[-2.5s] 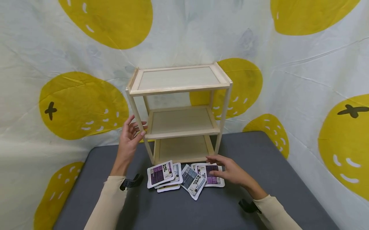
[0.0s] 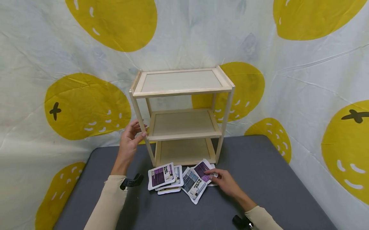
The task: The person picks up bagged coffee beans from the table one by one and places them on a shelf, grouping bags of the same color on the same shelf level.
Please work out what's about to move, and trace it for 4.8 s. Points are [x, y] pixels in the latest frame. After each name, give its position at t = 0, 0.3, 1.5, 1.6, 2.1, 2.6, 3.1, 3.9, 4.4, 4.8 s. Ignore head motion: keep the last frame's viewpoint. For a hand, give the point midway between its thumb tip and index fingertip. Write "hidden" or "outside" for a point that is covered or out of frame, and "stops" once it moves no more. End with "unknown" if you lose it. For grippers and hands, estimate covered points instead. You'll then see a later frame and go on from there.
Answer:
purple and white coffee bag: [202, 174] [203, 170] [213, 170] [214, 169] [213, 169] [210, 168] [208, 167] [205, 159] [204, 154] [202, 150]
right hand: [211, 176] [212, 173] [221, 168] [222, 167] [222, 166] [218, 165] [217, 163] [215, 155] [214, 150] [213, 146]

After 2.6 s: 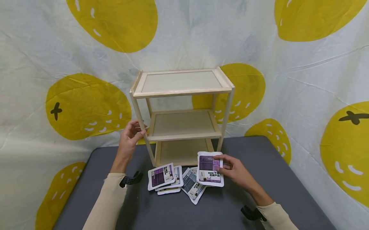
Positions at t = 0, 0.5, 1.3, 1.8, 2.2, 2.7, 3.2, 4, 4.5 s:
purple and white coffee bag: [210, 169] [207, 167] [205, 159] [203, 154] [202, 150] [200, 142] [198, 133] [191, 119] [188, 109]
right hand: [218, 166] [217, 164] [215, 156] [213, 150] [213, 146] [212, 138] [210, 128] [204, 114] [201, 104]

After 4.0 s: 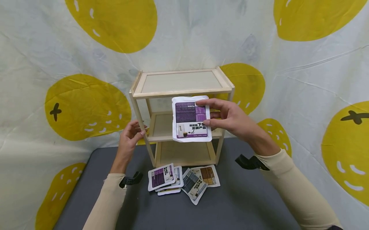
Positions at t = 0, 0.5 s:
purple and white coffee bag: [191, 119] [188, 109]
right hand: [204, 114] [201, 105]

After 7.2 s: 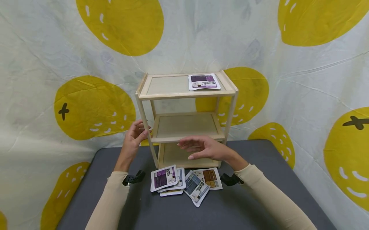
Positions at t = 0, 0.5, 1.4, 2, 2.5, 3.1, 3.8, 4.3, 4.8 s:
purple and white coffee bag: [164, 178] [164, 178] [164, 178] [164, 178] [164, 177] [162, 178] [165, 178] [169, 174] [173, 172]
right hand: [189, 151] [185, 157] [178, 165] [174, 167] [171, 169] [169, 174] [169, 176] [174, 173] [178, 172]

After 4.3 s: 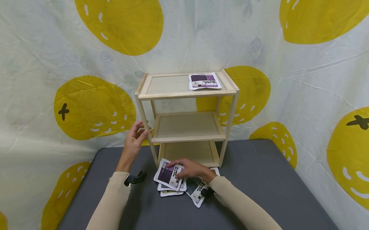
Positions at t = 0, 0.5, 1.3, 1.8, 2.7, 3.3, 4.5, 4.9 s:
purple and white coffee bag: [170, 174] [173, 172] [172, 176] [171, 176] [173, 174] [174, 170] [176, 165] [176, 163]
right hand: [174, 174] [178, 172] [182, 174] [179, 175] [179, 171] [181, 169] [183, 166] [184, 165]

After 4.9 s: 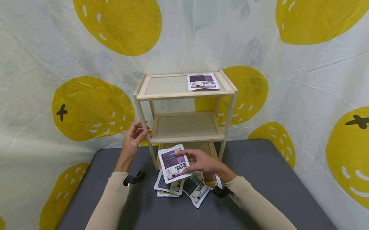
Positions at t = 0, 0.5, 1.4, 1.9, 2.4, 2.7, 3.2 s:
purple and white coffee bag: [175, 163] [174, 158] [173, 142] [172, 128] [169, 114] [167, 105] [167, 89]
right hand: [183, 165] [183, 161] [184, 143] [184, 130] [181, 116] [179, 107] [180, 92]

